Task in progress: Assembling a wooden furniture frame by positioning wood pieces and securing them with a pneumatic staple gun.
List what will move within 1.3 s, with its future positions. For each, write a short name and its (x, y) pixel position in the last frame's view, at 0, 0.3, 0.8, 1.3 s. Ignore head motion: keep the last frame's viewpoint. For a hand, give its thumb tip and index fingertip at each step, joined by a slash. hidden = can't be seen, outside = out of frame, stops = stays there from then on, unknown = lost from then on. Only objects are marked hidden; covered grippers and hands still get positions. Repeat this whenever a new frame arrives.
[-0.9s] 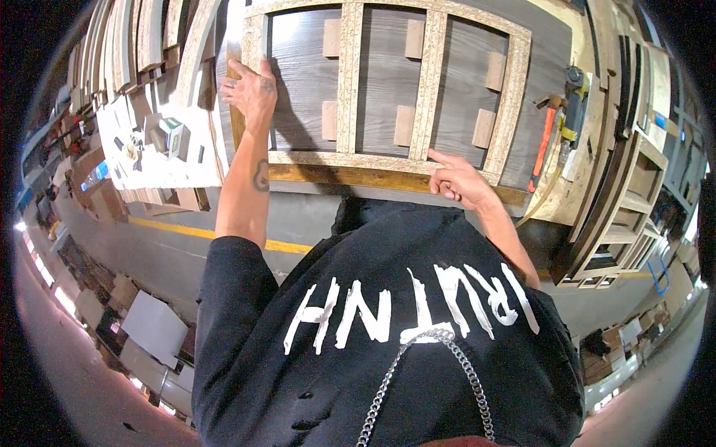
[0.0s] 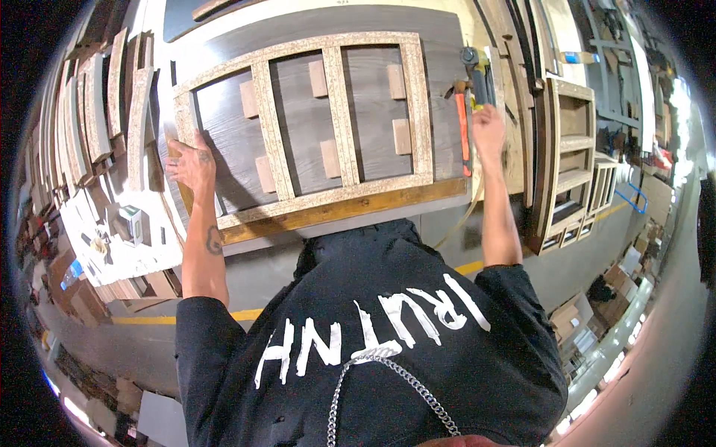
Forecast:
right hand: (473, 110)/(482, 104) (463, 76)/(483, 69) (469, 77)/(479, 70) (468, 75)/(475, 67)

